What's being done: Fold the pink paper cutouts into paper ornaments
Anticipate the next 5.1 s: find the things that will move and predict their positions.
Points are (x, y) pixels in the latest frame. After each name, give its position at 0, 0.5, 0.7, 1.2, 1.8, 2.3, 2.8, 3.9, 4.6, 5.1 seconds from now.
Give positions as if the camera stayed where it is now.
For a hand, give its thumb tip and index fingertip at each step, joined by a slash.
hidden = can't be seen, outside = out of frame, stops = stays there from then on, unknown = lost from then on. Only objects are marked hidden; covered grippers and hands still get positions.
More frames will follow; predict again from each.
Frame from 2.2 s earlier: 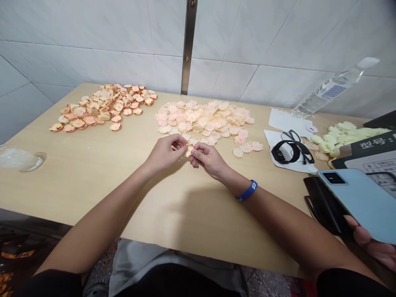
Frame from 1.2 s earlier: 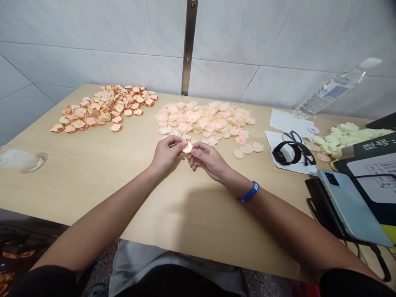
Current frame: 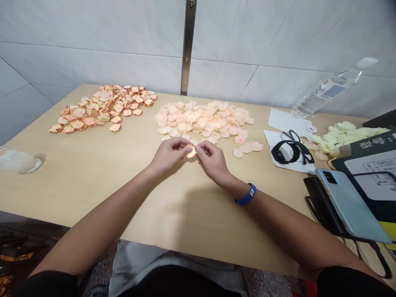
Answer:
red-edged yellow paper flower stack: (191, 151) (187, 153) (188, 155) (188, 153) (193, 154) (187, 148) (162, 126) (196, 149) stops
left hand: (192, 148)/(191, 147) (192, 144)/(193, 152) (191, 146)/(192, 152) (197, 150)/(188, 159) (200, 151)/(189, 156) (193, 143)/(187, 144) (160, 120)/(162, 121) (198, 153)/(194, 155) (196, 149)/(202, 144) (194, 152)/(199, 147)
right hand: (194, 146)/(197, 154) (189, 153)/(192, 159) (190, 153)/(193, 159) (198, 144)/(195, 151) (196, 145)/(195, 151) (197, 144)/(195, 148) (193, 149)/(192, 151) (197, 141)/(194, 154) (193, 151)/(188, 157) (198, 150)/(192, 156)

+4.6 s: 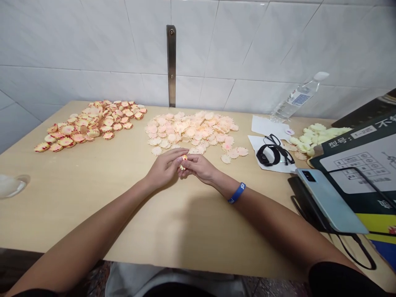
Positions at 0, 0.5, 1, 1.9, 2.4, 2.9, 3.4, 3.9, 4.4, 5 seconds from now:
left hand: (184, 159)/(190, 154) (184, 163)/(188, 157) (192, 172)/(191, 153) (189, 166)/(193, 151) (180, 163)/(190, 154) (186, 173)/(195, 158) (192, 171)/(191, 153) (185, 165)/(187, 152) (189, 175)/(193, 156) (185, 167)/(187, 152)
right hand: (181, 161)/(179, 167) (186, 161)/(182, 166) (181, 161)/(182, 168) (186, 156)/(181, 165) (185, 161)/(178, 164) (183, 165)/(182, 171) (186, 158)/(182, 164) (185, 159)/(178, 167) (179, 165)/(181, 178) (185, 160)/(178, 166)

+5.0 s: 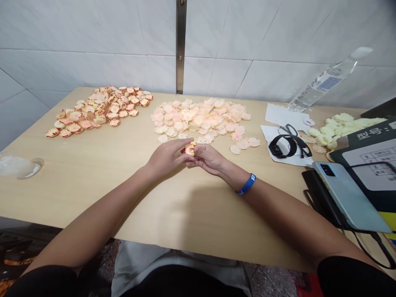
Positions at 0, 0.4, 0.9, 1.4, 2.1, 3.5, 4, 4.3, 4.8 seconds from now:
red-edged yellow paper flower stack: (190, 148) (189, 157) (190, 152) (190, 155) (186, 146) (181, 148) (181, 144) (183, 145) (185, 148)
left hand: (192, 155)/(194, 140) (197, 166)/(198, 145) (198, 164)/(200, 142) (199, 167)/(200, 148) (193, 156)/(194, 139) (187, 139)/(185, 151) (194, 150)/(188, 142) (196, 153)/(192, 145) (186, 146)/(188, 147)
right hand: (192, 148)/(184, 155) (185, 153)/(187, 166) (193, 152)/(187, 157) (185, 152)/(189, 163) (188, 147)/(187, 148) (194, 145)/(192, 146) (191, 148)/(188, 148) (188, 149)/(185, 144) (187, 152)/(188, 155)

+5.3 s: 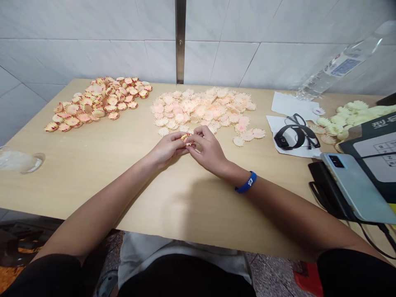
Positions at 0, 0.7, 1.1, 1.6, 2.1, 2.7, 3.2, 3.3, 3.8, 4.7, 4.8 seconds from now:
red-edged yellow paper flower stack: (186, 138) (167, 128) (176, 135) (180, 140) (184, 141) (179, 136) (183, 139) (183, 139) (174, 132) (181, 140) (180, 137)
pale pink paper cutout: hidden (181, 163) (201, 131) (198, 133) (193, 135) (191, 138) hidden hidden hidden (192, 136) (192, 136)
left hand: (191, 143)/(194, 138) (171, 130)/(173, 129) (184, 132)/(179, 138) (188, 137)/(186, 137) (189, 130)/(185, 145) (193, 141)/(187, 135) (188, 133)/(191, 134) (184, 134)/(189, 133) (177, 129)/(178, 130) (188, 130)/(186, 139) (187, 131)/(187, 136)
right hand: (189, 144)/(186, 144) (187, 156)/(181, 160) (201, 132)/(197, 117) (200, 134)/(191, 128) (201, 134)/(192, 133) (193, 139)/(189, 138) (192, 141)/(188, 143) (191, 143)/(187, 146) (204, 131)/(200, 118) (197, 134)/(191, 135) (197, 134)/(192, 135)

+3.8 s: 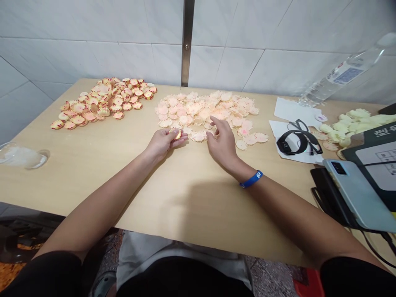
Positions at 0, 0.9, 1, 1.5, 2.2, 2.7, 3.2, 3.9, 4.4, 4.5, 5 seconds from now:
red-edged yellow paper flower stack: (178, 134) (185, 141) (184, 138) (184, 137) (185, 139) (189, 141) (171, 132) (189, 142) (192, 141) stops
pale pink paper cutout: hidden (195, 138) (195, 138) hidden hidden hidden (183, 172) hidden hidden hidden hidden
left hand: (180, 130)/(181, 132) (192, 132)/(190, 140) (191, 133)/(190, 138) (194, 145)/(191, 135) (196, 146)/(194, 138) (192, 138)/(194, 138) (174, 135)/(178, 129) (194, 140)/(195, 136) (190, 140)/(196, 134) (188, 143)/(195, 140) (194, 138)/(193, 145)
right hand: (207, 133)/(204, 120) (201, 136)/(195, 137) (201, 136)/(195, 137) (194, 142)/(189, 141) (193, 143)/(187, 140) (195, 141)/(188, 142) (189, 161)/(182, 165) (194, 143)/(190, 144) (197, 141)/(196, 147) (197, 141)/(195, 147) (200, 141)/(188, 139)

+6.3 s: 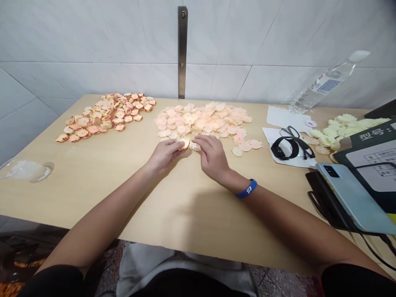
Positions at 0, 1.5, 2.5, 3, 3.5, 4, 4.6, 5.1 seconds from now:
red-edged yellow paper flower stack: (184, 144) (184, 151) (185, 152) (174, 141) (187, 151) (184, 146) (179, 143) (180, 145)
pale pink paper cutout: (195, 146) (190, 154) (192, 154) (183, 164) (190, 153) (189, 161) (195, 152) (195, 152)
left hand: (188, 142)/(185, 147) (189, 143)/(185, 149) (193, 154)/(185, 155) (177, 135)/(174, 140) (191, 149)/(190, 150) (183, 146)/(182, 144) (184, 138)/(178, 146) (191, 146)/(186, 150)
right hand: (204, 148)/(191, 141) (194, 158)/(189, 160) (189, 155)/(187, 152) (192, 160)/(187, 164) (193, 150)/(189, 150) (193, 159)/(186, 163) (202, 146)/(192, 141) (203, 147)/(191, 145)

